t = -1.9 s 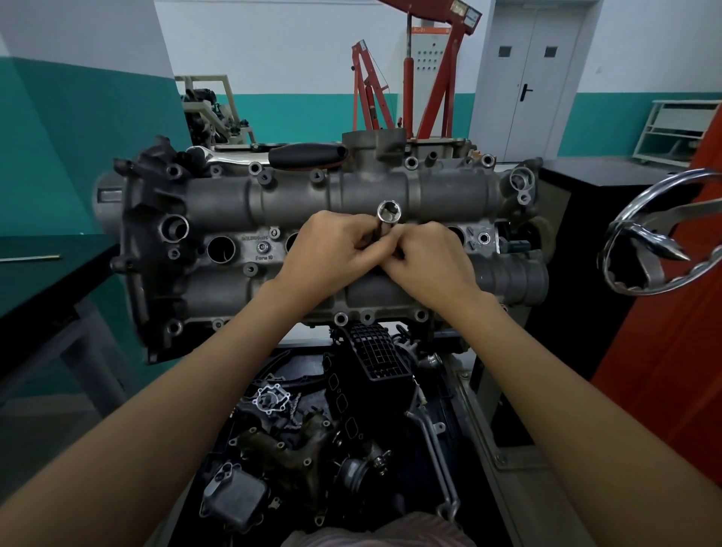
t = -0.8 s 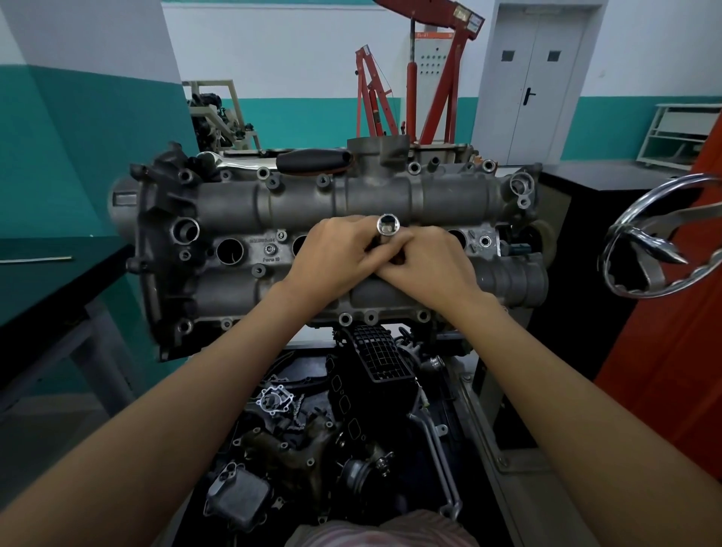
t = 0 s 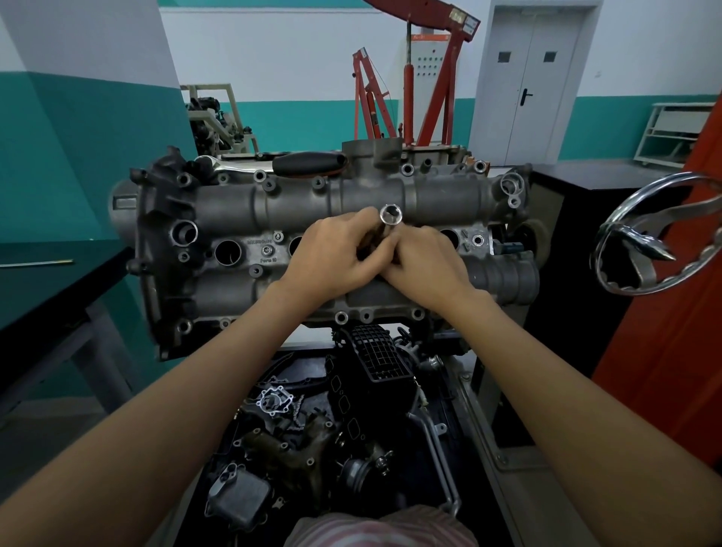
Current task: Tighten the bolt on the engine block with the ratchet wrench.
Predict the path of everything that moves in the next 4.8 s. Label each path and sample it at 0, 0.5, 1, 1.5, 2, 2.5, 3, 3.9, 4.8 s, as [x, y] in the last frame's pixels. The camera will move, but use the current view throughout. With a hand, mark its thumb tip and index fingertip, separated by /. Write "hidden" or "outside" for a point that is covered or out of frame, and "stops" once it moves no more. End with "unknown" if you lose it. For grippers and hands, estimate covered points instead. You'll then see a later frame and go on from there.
chrome socket extension bar: [386, 227] [384, 230] [381, 229] [381, 232] [377, 230] [378, 229] [404, 228] [444, 306] [409, 321]
left hand: [395, 231]/[370, 241] [397, 231]/[363, 244] [400, 229]/[363, 246] [401, 233]/[366, 246] [398, 231]/[363, 250] [403, 229]/[364, 248] [423, 212]/[378, 235] [352, 232]/[367, 256] [361, 196]/[369, 211]
right hand: [369, 244]/[382, 239] [369, 245]/[382, 243] [368, 243]/[380, 244] [370, 244]/[382, 248] [369, 243]/[383, 250] [391, 244]/[386, 234] [371, 227]/[359, 238] [396, 259]/[374, 268] [350, 196]/[349, 242]

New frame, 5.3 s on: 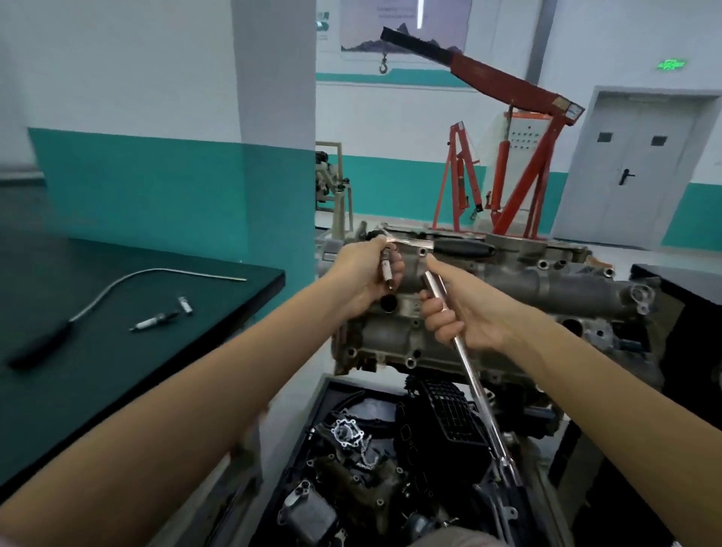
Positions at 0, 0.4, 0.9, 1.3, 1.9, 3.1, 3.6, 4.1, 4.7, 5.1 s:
chrome socket extension bar: [468, 370] [236, 364] [186, 387] [193, 376] [182, 379] [620, 400] [690, 369] [609, 324] [620, 334] [609, 330]
spark plug: [387, 268] [201, 289] [168, 324] [181, 313] [171, 306] hidden hidden hidden hidden hidden
left hand: [384, 239]/[395, 248] [208, 291]/[213, 284] [154, 323]/[166, 315] [161, 314]/[177, 308] [163, 317]/[169, 311] [622, 332]/[591, 352] [681, 363]/[693, 357] [613, 333]/[612, 326] [630, 336]/[650, 318] [643, 339]/[631, 320]
right hand: [420, 255]/[427, 296] [225, 288]/[214, 294] [193, 327]/[188, 323] [191, 321]/[185, 320] [183, 320]/[181, 325] [591, 335]/[599, 334] unknown

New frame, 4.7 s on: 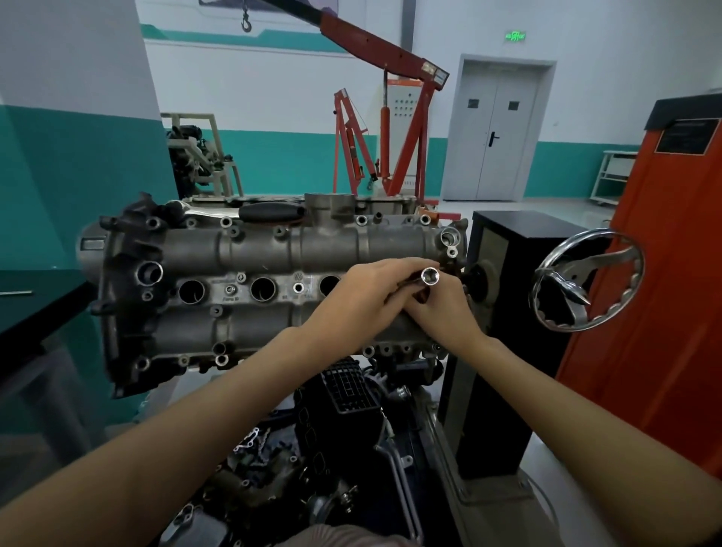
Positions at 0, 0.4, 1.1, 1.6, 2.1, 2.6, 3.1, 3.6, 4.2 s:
left hand: [420, 281]/[436, 258] [435, 281]/[423, 264] [421, 274]/[398, 269] [423, 276]/[384, 288] [420, 275]/[385, 289] [416, 282]/[394, 281] [424, 278]/[384, 292] [425, 278]/[383, 291] [421, 274]/[381, 291]
right hand: [394, 286]/[396, 279] [392, 286]/[400, 281] [403, 288]/[404, 290] [392, 287]/[404, 297] [392, 284]/[402, 294] [392, 286]/[407, 303] [396, 288]/[412, 302] [396, 286]/[405, 301] [393, 287]/[399, 295]

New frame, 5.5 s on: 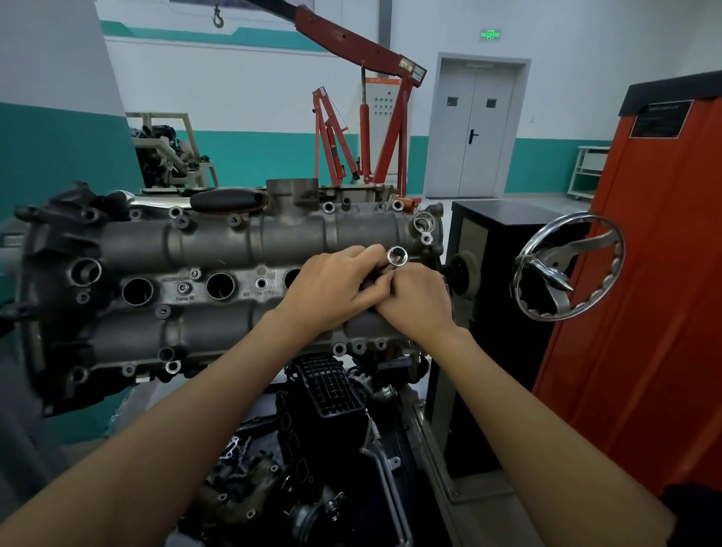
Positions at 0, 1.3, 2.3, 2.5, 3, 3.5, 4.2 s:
left hand: [390, 270]/[372, 271] [388, 269]/[369, 267] [390, 272]/[367, 271] [390, 271]/[367, 273] [393, 272]/[370, 279] [391, 273]/[361, 288] [392, 271]/[368, 278]

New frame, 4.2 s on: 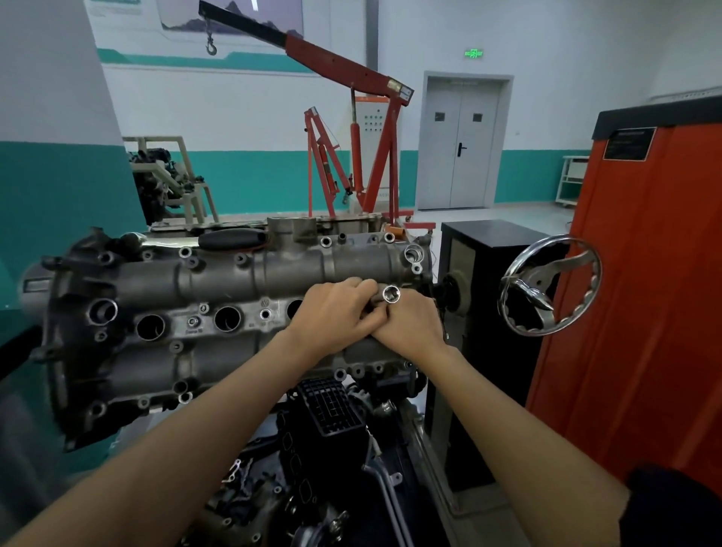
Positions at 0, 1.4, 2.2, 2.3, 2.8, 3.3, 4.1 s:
left hand: [386, 300]/[364, 306] [381, 297]/[354, 312] [377, 301]/[353, 315] [381, 299]/[349, 318] [384, 296]/[362, 304] stops

